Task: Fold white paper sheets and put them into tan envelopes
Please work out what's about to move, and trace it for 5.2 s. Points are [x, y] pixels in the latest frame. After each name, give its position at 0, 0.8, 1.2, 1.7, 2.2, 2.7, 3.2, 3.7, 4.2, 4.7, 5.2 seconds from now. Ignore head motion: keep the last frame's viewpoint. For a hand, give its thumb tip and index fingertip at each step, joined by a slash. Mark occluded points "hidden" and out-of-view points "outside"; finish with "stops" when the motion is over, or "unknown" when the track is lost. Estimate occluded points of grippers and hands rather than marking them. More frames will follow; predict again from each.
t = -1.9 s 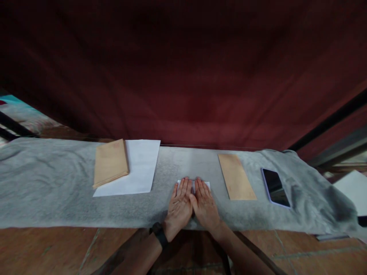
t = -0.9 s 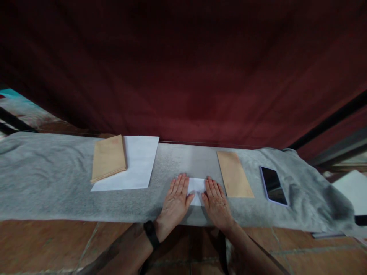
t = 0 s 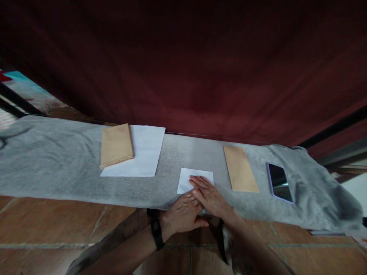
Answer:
left hand: [208, 227]/[207, 202] [209, 226]/[212, 200] [195, 199]/[197, 181] [197, 196]/[192, 177] [194, 193]/[186, 173] [194, 191]/[196, 175] [193, 191]/[195, 174] [196, 190]/[188, 172] [196, 188]/[186, 171] [196, 188]/[198, 173] [195, 187]/[197, 172]
right hand: [194, 193]/[189, 182] [200, 180]/[196, 169] [196, 194]/[194, 177] [202, 192]/[205, 175] [205, 190]/[211, 174] [200, 193]/[204, 178] [198, 195]/[202, 179] [203, 193]/[209, 178] [206, 192]/[212, 176] [201, 191]/[204, 175] [201, 188]/[202, 174]

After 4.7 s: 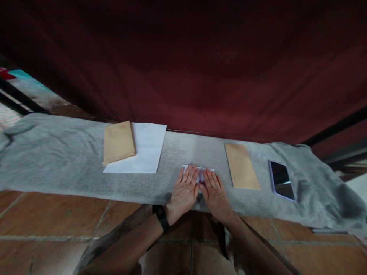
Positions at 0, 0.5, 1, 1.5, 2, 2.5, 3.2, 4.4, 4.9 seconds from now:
tan envelope: [119, 141] [119, 141] [119, 141] [119, 141] [119, 141] [119, 141] [119, 141] hidden [114, 131]
left hand: [197, 185]/[198, 171] [196, 183]/[198, 169] [198, 184]/[195, 169] [199, 186]/[195, 169] [201, 188]/[195, 169] [200, 188]/[195, 170] [183, 174]/[182, 164] unknown
right hand: [202, 188]/[204, 172] [202, 185]/[203, 172] [205, 186]/[209, 171] [209, 187]/[212, 172] [213, 186]/[212, 173] [217, 185]/[213, 173] [217, 185]/[213, 173] [205, 186]/[200, 175] [205, 185]/[201, 174]

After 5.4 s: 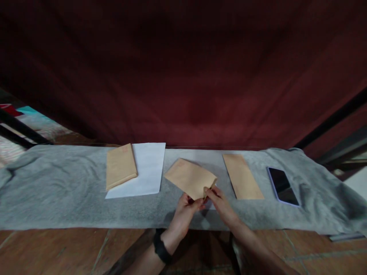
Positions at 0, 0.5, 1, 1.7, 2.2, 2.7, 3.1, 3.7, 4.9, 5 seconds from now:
folded white paper: [207, 205] [207, 205] [207, 205] [207, 205] [207, 205] [207, 205] [202, 194] [202, 190] [234, 170] [234, 170]
tan envelope: [190, 178] [193, 180] [193, 182] [195, 189] [193, 188] [190, 189] [163, 175] [164, 183] [191, 189] [191, 189]
left hand: [204, 199]/[201, 191] [205, 200]/[203, 198] [205, 201]/[203, 179] [201, 202]/[207, 179] [202, 203]/[206, 178] [195, 199]/[201, 176] [172, 182]/[166, 160] [172, 192]/[171, 168] [197, 201]/[197, 174] [197, 201]/[198, 174]
right hand: [206, 189]/[198, 186] [211, 193]/[205, 188] [216, 188]/[212, 190] [219, 186]/[215, 184] [224, 182]/[219, 181] [218, 183]/[211, 184] [199, 197]/[195, 188] [203, 203]/[195, 197] [232, 174]/[234, 171] [231, 174]/[234, 170]

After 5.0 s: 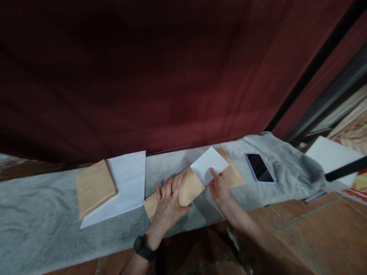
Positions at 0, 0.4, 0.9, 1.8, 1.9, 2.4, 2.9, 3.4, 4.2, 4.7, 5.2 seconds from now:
folded white paper: [210, 166] [201, 166] [194, 172] [199, 176] [199, 176] hidden hidden hidden hidden hidden hidden
tan envelope: [174, 194] [171, 193] [170, 192] [171, 191] [171, 191] [175, 180] [176, 173] [179, 176] [183, 178] stops
left hand: [185, 204]/[180, 176] [180, 201]/[174, 175] [180, 200]/[175, 174] [178, 198]/[180, 176] [178, 198]/[181, 176] [183, 194]/[179, 174] [183, 186]/[183, 185] [190, 193]/[185, 186] [179, 193]/[171, 177] [176, 198]/[179, 182] [187, 195]/[190, 183]
right hand: [212, 169]/[215, 165] [209, 170]/[209, 170] [199, 178]/[201, 178] [199, 187]/[198, 180] [199, 189]/[197, 182] [201, 184]/[203, 179] [199, 186]/[200, 184] [194, 196]/[193, 191] [198, 191]/[202, 191] [198, 198]/[200, 196] [202, 198]/[201, 196]

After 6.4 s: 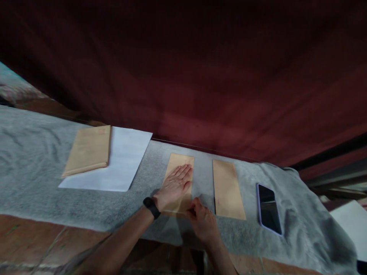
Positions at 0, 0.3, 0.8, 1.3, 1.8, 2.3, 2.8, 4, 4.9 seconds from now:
left hand: [190, 183]/[194, 171] [190, 190]/[195, 176] [189, 197]/[195, 184] [184, 203]/[196, 192] [186, 224]/[191, 200] [180, 230]/[188, 214] [173, 216]/[181, 213] [165, 211]/[178, 204] [177, 240]/[181, 214]
right hand: [190, 213]/[189, 210] [190, 214]/[188, 210] [189, 213]/[188, 207] [190, 214]/[188, 210] [189, 198]/[187, 190] [180, 201]/[180, 187] [176, 215]/[177, 194] [180, 203]/[176, 189] [179, 173]/[182, 162]

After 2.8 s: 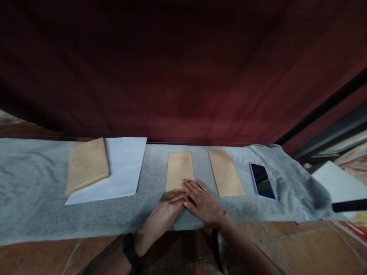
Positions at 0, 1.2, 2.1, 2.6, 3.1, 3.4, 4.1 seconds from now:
left hand: [182, 206]/[189, 202] [174, 203]/[185, 195] [189, 226]/[189, 203] [189, 226]/[187, 204] [180, 220]/[176, 200] [171, 206]/[169, 191] [176, 194]/[171, 178]
right hand: [185, 204]/[182, 187] [186, 193]/[180, 183] [179, 168]/[181, 158] [176, 190]/[172, 177] [182, 205]/[178, 188] [189, 198]/[186, 184] [185, 201]/[182, 183]

